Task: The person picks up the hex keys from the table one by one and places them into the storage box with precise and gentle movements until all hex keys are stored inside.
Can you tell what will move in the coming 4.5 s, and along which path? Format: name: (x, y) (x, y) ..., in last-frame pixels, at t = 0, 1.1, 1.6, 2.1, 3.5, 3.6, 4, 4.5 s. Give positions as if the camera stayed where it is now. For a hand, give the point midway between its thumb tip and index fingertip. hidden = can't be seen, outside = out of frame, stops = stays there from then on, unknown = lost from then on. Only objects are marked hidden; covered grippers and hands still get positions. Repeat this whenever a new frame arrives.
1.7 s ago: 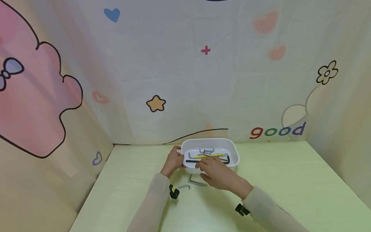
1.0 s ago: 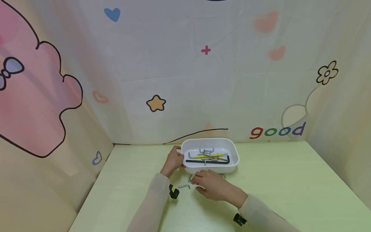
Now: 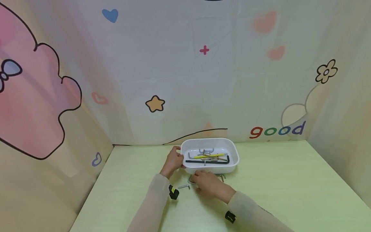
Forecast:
silver hex key: (192, 180) (192, 183) (192, 184) (194, 185) (206, 165) (207, 163) (208, 156) (208, 149)
right hand: (195, 181) (197, 180) (196, 181) (198, 181) (209, 164) (209, 162) (211, 155) (212, 150)

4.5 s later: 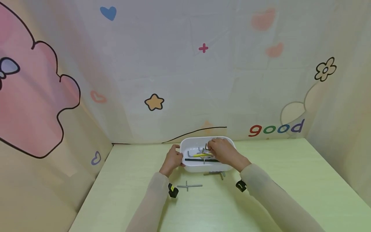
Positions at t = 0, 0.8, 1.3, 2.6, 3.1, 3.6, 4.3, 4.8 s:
right hand: (211, 148) (210, 145) (209, 145) (227, 148) (232, 147) stops

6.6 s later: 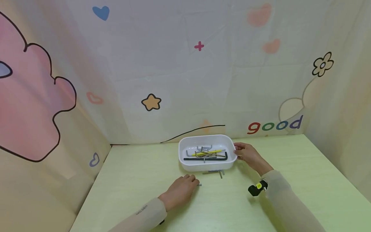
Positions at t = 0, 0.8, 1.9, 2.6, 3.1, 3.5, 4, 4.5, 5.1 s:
medium silver hex key: (199, 185) (199, 188) (199, 180) hidden hidden hidden (198, 142) (200, 142) hidden
left hand: (195, 181) (194, 181) (195, 175) (191, 159) (193, 150) (195, 143) (196, 142) (198, 141) (202, 141)

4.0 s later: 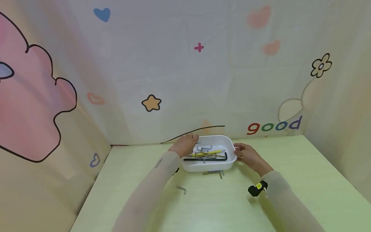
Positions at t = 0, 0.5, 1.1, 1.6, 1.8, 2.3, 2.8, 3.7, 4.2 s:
left hand: (196, 143) (198, 142) (201, 141) (202, 142) (201, 144) (203, 153) (199, 164) (186, 180) (187, 183)

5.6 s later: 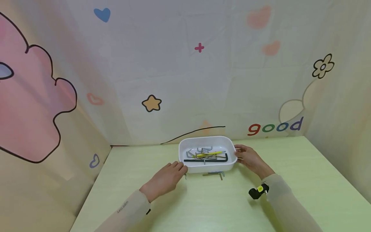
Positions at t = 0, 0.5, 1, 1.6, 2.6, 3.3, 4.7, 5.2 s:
small silver hex key: (185, 175) (190, 163) (196, 152) (201, 143) (202, 140) hidden hidden hidden
left hand: (182, 170) (187, 160) (192, 150) (198, 143) (201, 140) (202, 142) (209, 151) (215, 166)

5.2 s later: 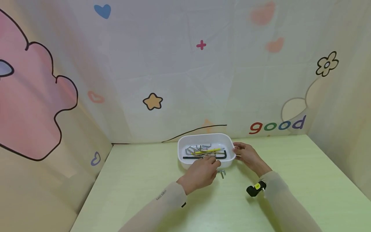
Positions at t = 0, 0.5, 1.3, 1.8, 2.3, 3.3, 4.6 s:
dull steel hex key: (220, 173) (220, 173) (222, 175) (219, 181) (216, 188) (217, 182) hidden
left hand: (217, 165) (221, 174) (219, 173) (217, 175) (216, 176) (214, 171) (204, 147)

